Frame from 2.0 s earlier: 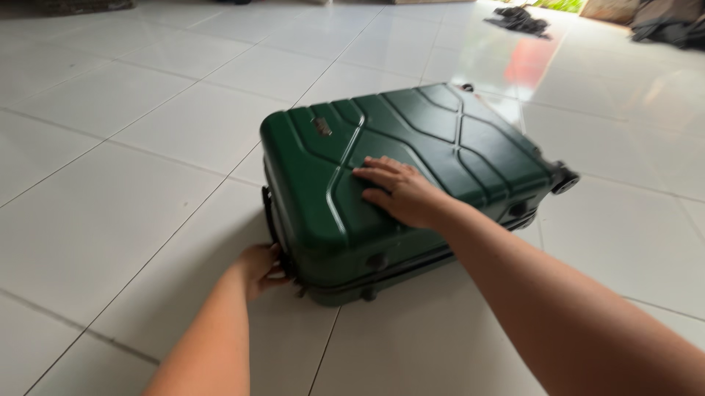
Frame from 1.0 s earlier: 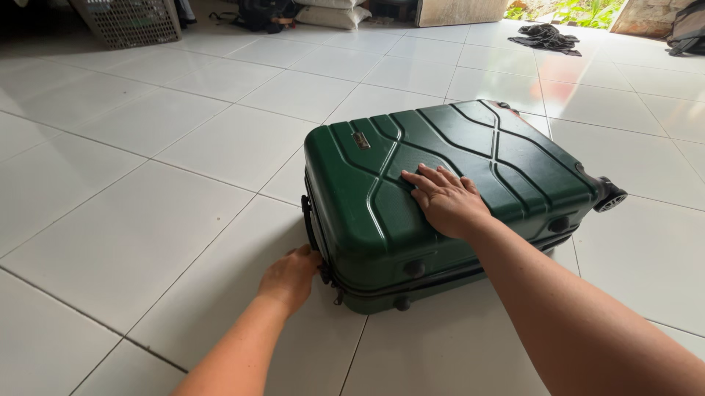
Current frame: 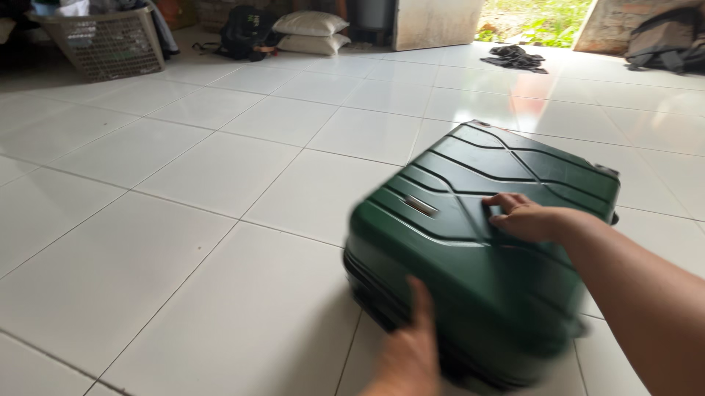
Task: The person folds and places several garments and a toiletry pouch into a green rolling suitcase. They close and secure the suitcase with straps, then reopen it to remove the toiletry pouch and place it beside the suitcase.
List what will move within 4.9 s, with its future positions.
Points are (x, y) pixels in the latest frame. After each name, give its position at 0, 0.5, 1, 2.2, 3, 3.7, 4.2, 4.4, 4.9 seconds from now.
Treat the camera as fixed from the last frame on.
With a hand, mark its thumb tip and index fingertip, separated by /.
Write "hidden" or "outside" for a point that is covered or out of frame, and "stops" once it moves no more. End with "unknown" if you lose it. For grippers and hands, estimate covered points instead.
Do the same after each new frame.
green rolling suitcase: (483, 244) (522, 249) (514, 246) (509, 266) (492, 256) (493, 270) (509, 269) (503, 264) (479, 237)
left hand: (422, 351)/(401, 281) (370, 297)/(409, 264) (357, 243)/(355, 236) (413, 389)/(404, 395) (335, 258)/(342, 263) (372, 317)/(373, 312) (382, 309)/(383, 305) (349, 287)/(349, 282) (326, 230)/(327, 222)
right hand: (489, 221)/(482, 201) (503, 211)/(519, 197) (497, 215)/(511, 198) (435, 211)/(458, 180) (377, 293)/(392, 212) (463, 340)/(402, 245) (467, 276)/(464, 217) (454, 244)/(465, 209) (430, 207)/(452, 184)

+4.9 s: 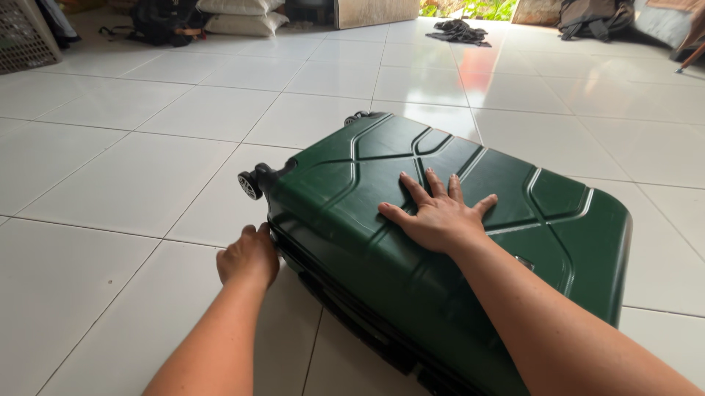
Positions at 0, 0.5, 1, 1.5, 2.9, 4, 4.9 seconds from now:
green rolling suitcase: (443, 251) (406, 240) (435, 258) (428, 261) (454, 265) (444, 259) (426, 269)
left hand: (265, 247)/(266, 236) (220, 306)/(243, 290) outside/(293, 384) (235, 365)/(241, 332) (251, 274)/(256, 258) (272, 244)/(240, 221) (304, 376)/(344, 292)
right hand: (383, 211)/(405, 178) (352, 219)/(363, 180) (411, 228)/(424, 189) (410, 231)/(431, 194) (310, 252)/(327, 209) (321, 233)/(331, 199) (527, 238)/(576, 221)

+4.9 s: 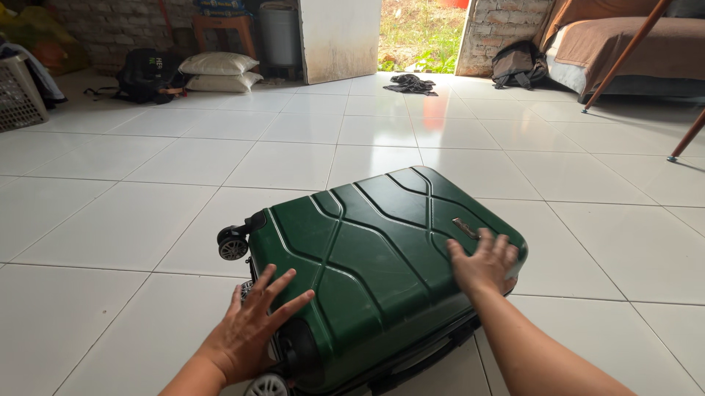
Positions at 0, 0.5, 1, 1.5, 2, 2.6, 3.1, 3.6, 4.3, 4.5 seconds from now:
green rolling suitcase: (380, 275) (385, 275) (378, 251) (375, 228) (357, 229) (337, 209) (356, 242) (356, 258) stops
left hand: (286, 363)/(314, 290) (317, 328)/(307, 266) (238, 202)/(240, 192) (241, 189)/(215, 161) (226, 176)/(199, 152) (235, 178)/(223, 172) (245, 229)/(243, 204) (300, 247)/(304, 238) (388, 281)/(389, 268) (406, 318)/(401, 290)
right hand: (451, 244)/(485, 229) (504, 222)/(470, 226) (489, 153)/(465, 139) (464, 100)/(439, 101) (382, 315)/(337, 260) (328, 127)/(325, 99) (330, 258)/(321, 234) (335, 249)/(335, 242) (391, 250)/(385, 246) (405, 266)/(399, 258)

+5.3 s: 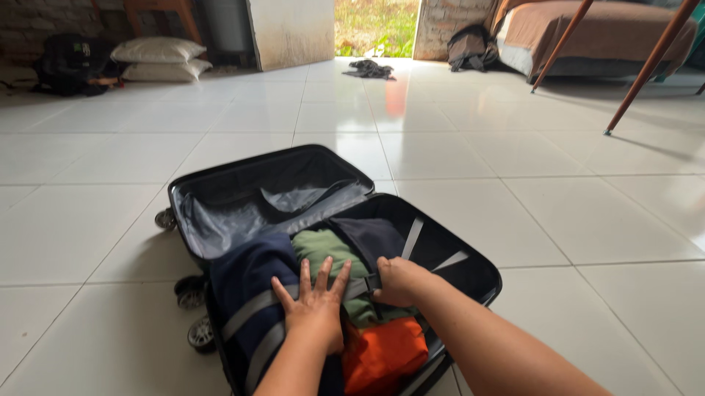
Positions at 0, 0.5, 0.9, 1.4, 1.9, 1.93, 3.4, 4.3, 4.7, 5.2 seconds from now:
green rolling suitcase: (325, 259) (308, 274) (301, 273) (288, 266) stops
left hand: (327, 347)/(347, 261) (272, 356)/(304, 279) (292, 320)/(290, 280) (313, 302)/(306, 274) (322, 306)/(316, 278) (321, 304)/(316, 278) (310, 279)/(303, 277) (312, 277)/(308, 277) (249, 226)/(248, 231) (161, 225)/(155, 233)
right hand: (373, 298)/(383, 265) (326, 328)/(352, 317) (324, 287)/(328, 289) (325, 296)/(329, 299) (334, 291)/(335, 296) (334, 290)/(335, 295) (320, 279)/(314, 269) (360, 234)/(362, 231) (389, 231)/(390, 220) (440, 213)/(430, 201)

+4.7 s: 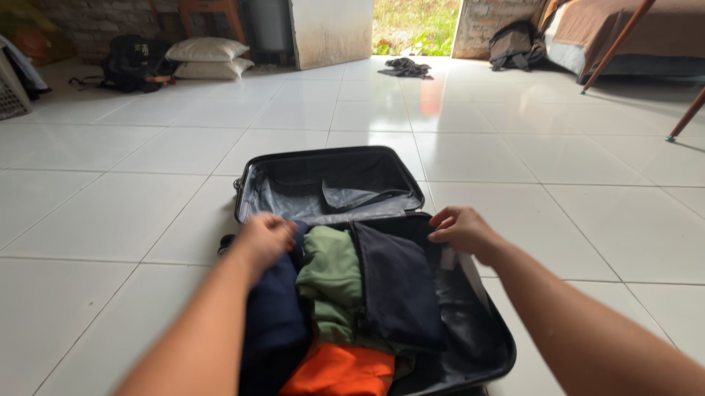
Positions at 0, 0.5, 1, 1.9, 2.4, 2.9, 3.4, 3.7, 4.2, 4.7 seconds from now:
left hand: (295, 223)/(294, 228) (219, 217)/(213, 224) (245, 217)/(243, 221) (289, 248)/(278, 218) (351, 301)/(348, 267) (346, 316)/(348, 273) (346, 309)/(344, 272) (373, 293)/(375, 248) (389, 279)/(371, 265) (375, 254)/(360, 240)
right hand: (431, 237)/(432, 226) (486, 223)/(476, 210) (486, 227)/(481, 212) (413, 251)/(409, 238) (359, 287)/(372, 269) (388, 297)/(390, 285) (386, 261)/(387, 263) (377, 241)/(381, 246) (385, 248)/(388, 245) (376, 266)/(375, 251)

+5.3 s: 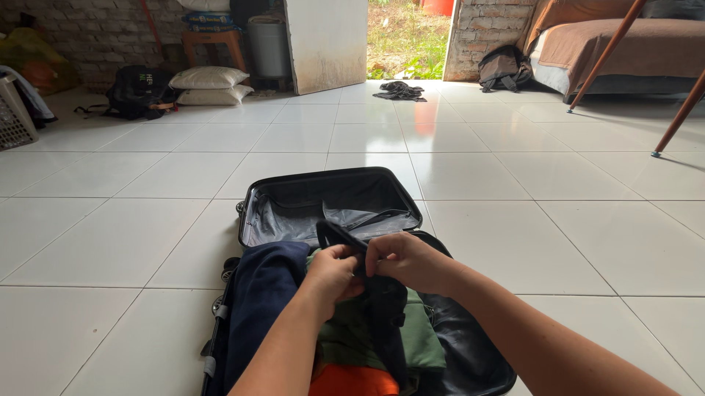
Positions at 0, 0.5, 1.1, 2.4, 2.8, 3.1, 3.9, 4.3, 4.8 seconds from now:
black toiletry pouch: (380, 295) (378, 286) (388, 290) (376, 291) (371, 260) (372, 260) (409, 282) (456, 292) (508, 280)
left hand: (360, 256)/(365, 250) (394, 264)/(369, 220) (385, 251)/(367, 225) (336, 268)/(340, 275) (347, 266)/(329, 261) (332, 282)/(342, 238) (379, 264)/(387, 231) (423, 253)/(418, 239) (488, 253)/(461, 233)
right hand: (372, 270)/(371, 274) (380, 241)/(373, 242) (370, 239)/(382, 249) (399, 307)/(387, 299) (418, 271)/(388, 218) (400, 280)/(387, 232) (392, 299)/(383, 293) (440, 287)/(421, 284) (525, 211)/(509, 212)

